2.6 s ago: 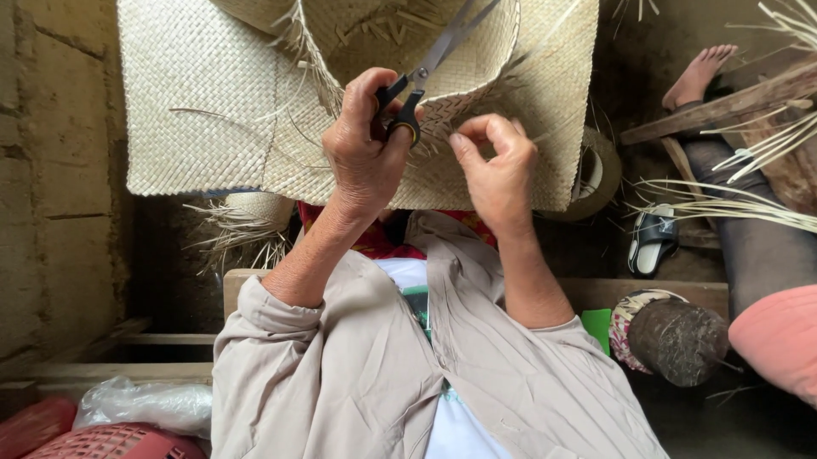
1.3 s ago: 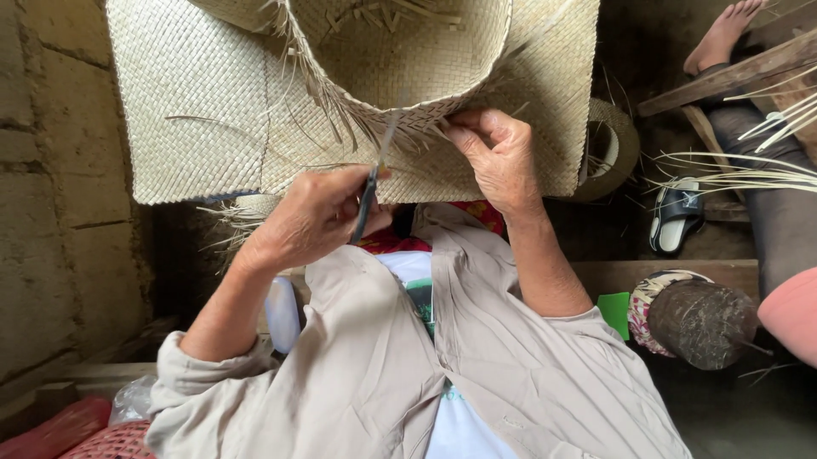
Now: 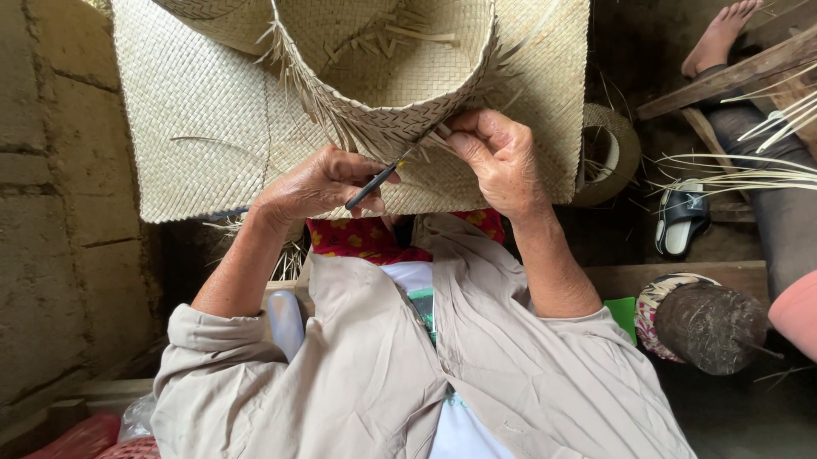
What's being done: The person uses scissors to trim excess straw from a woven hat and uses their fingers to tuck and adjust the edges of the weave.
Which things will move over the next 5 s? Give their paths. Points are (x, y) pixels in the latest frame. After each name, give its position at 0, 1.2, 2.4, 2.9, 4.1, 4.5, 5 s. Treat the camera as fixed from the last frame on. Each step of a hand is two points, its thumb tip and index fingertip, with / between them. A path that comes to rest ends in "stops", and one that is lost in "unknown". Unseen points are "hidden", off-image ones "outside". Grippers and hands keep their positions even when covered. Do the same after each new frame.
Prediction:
black-handled scissors: (393, 167) (351, 209) (383, 170) (386, 167) (338, 197) (389, 106) (391, 80)
woven straw hat with frayed edge: (386, 66) (380, 70) (375, 70) (372, 76) (367, 78) (380, 78) (374, 77)
left hand: (380, 212)/(390, 187) (354, 256)/(360, 221) (373, 210)/(377, 190) (372, 207)/(386, 186) (354, 219)/(350, 190) (362, 133)/(363, 97) (362, 119)/(361, 79)
right hand: (451, 135)/(448, 134) (423, 135)/(429, 132) (439, 136)/(440, 133) (434, 140)/(436, 136) (454, 46)/(464, 45) (433, 142)/(436, 135) (426, 145)/(433, 143)

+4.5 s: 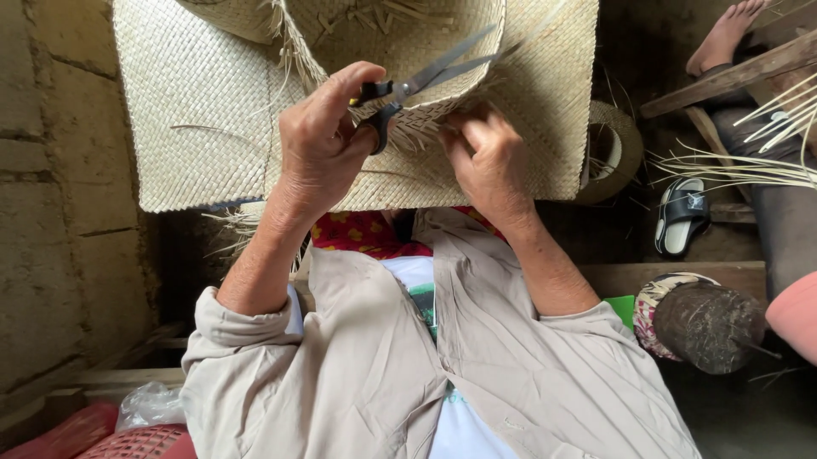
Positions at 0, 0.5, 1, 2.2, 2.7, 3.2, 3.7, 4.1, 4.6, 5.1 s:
black-handled scissors: (402, 91) (404, 63) (408, 66) (381, 175) (383, 160) (386, 155) (376, 157) (315, 132) (413, 109) (415, 96)
woven straw hat with frayed edge: (393, 61) (388, 59) (387, 62) (395, 61) (393, 65) (392, 65) (386, 58) (386, 58) (389, 57) (369, 60)
left hand: (372, 118)/(376, 80) (373, 104)/(374, 62) (373, 111)/(377, 63) (379, 212)/(365, 200) (376, 199)/(385, 180) (369, 192)/(379, 177) (365, 185)/(376, 179) (333, 186)/(343, 148) (353, 114)/(389, 61) (363, 125)/(392, 75)
right hand: (444, 130)/(447, 123) (436, 133)/(444, 131) (422, 116)/(426, 129) (445, 129)/(450, 124) (442, 132)/(449, 127) (439, 139)/(443, 132) (440, 150)/(441, 146) (404, 38)/(425, 26) (442, 123)/(449, 130) (447, 132)/(439, 128)

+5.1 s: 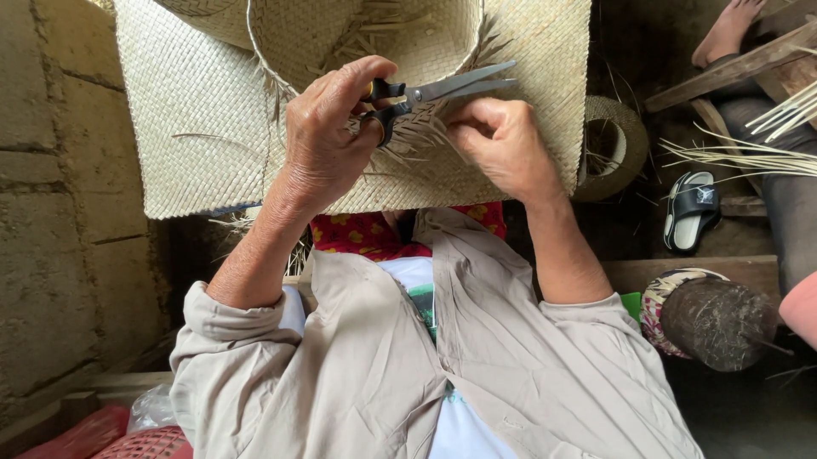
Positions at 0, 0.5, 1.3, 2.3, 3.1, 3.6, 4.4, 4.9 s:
black-handled scissors: (414, 96) (403, 87) (381, 81) (369, 75) (375, 101) (372, 105) (369, 108) (377, 116)
woven straw hat with frayed edge: (368, 61) (365, 62) (358, 66) (353, 61) (348, 64) (347, 63) (340, 64) (340, 69)
long flat straw strip: hidden hidden hidden hidden (446, 170) (439, 173) (428, 177) (452, 183)
left hand: (363, 126)/(389, 75) (358, 121)/(383, 74) (362, 116)/(373, 74) (364, 104)/(361, 71) (353, 126)/(365, 88) (368, 121)/(363, 89) (371, 127)/(363, 91) (372, 137)/(368, 99)
right hand: (447, 130)/(439, 126) (436, 127)/(434, 133) (439, 118)/(430, 120) (426, 120)/(422, 130) (422, 127)/(426, 123) (423, 139)/(411, 137) (417, 137)/(412, 134) (419, 134)/(419, 128)

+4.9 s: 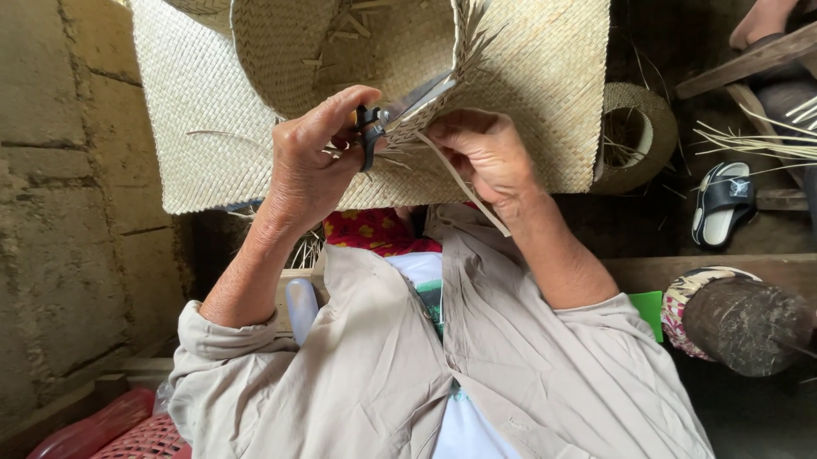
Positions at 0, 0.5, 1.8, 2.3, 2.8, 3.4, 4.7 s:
black-handled scissors: (384, 117) (394, 125) (345, 174) (341, 164) (339, 159) (345, 162) (347, 160)
left hand: (381, 138)/(375, 101) (395, 144)/(383, 99) (332, 219)/(278, 230) (327, 200)/(295, 220) (327, 193)/(292, 216) (331, 198)/(300, 209) (320, 186)/(315, 204)
right hand: (429, 133)/(430, 127) (421, 128)/(430, 137) (407, 134)/(407, 137) (407, 140)/(407, 141) (407, 139)/(407, 142) (410, 142)/(407, 145) (408, 162)/(412, 164)

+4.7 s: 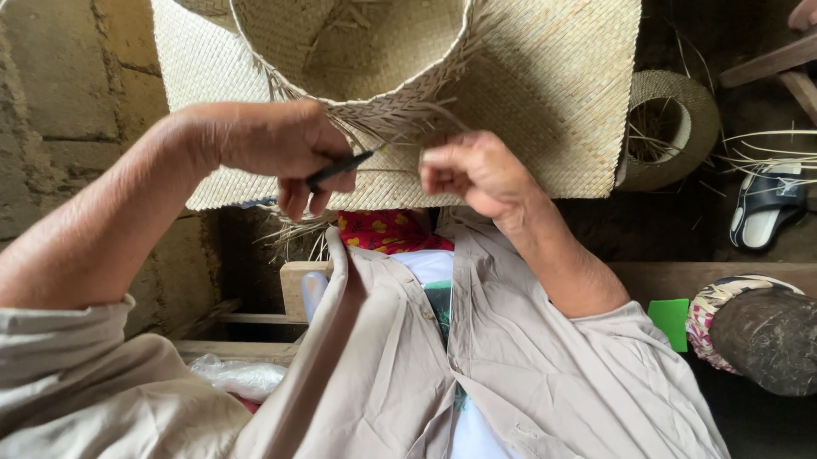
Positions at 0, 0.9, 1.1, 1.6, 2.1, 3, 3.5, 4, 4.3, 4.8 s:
black-handled scissors: (366, 154) (397, 56) (400, 50) (409, 66) (372, 161) (396, 176) (401, 175) (400, 174) (395, 181) (333, 228)
woven straw hat with frayed edge: (354, 59) (361, 42) (362, 44) (368, 48) (376, 48) (374, 61) (366, 67) (366, 69) (363, 72) (349, 69)
left hand: (338, 181)/(333, 198) (354, 115)/(354, 62) (365, 109)/(363, 63) (371, 114)/(374, 64) (374, 204)/(377, 171) (393, 215)/(396, 203) (387, 216)/(393, 214) (386, 210)/(389, 216) (381, 216)/(385, 219) (309, 259)/(345, 232)
right hand: (429, 155)/(433, 158) (443, 94)/(442, 97) (418, 102)/(432, 109) (452, 104)/(448, 108) (438, 106)/(438, 102) (452, 124)/(456, 122) (446, 129)/(448, 128) (445, 129)/(445, 127) (439, 135)/(441, 133) (369, 100)/(369, 102)

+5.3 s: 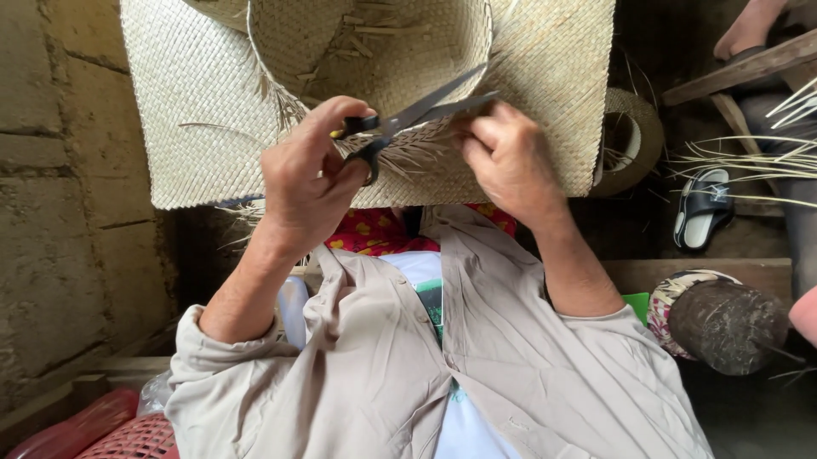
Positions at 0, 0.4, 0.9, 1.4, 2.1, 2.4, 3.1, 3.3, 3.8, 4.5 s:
black-handled scissors: (389, 128) (398, 84) (416, 89) (377, 99) (386, 193) (388, 189) (391, 170) (390, 170) (388, 172) (337, 131)
left hand: (352, 157)/(360, 117) (358, 128)/(362, 88) (373, 134)/(378, 92) (382, 136)/(360, 101) (383, 235)/(390, 208) (383, 226)/(393, 204) (376, 207)/(380, 206) (375, 206)/(379, 207) (376, 205)/(373, 212) (340, 138)/(328, 118)
right hand: (453, 137)/(456, 135) (448, 143)/(448, 145) (447, 121)/(442, 132) (448, 123)/(451, 114) (449, 132)/(448, 127) (453, 133)/(454, 128) (452, 140)/(452, 136) (454, 139)/(453, 135) (455, 140)/(455, 141) (463, 107)/(464, 113)

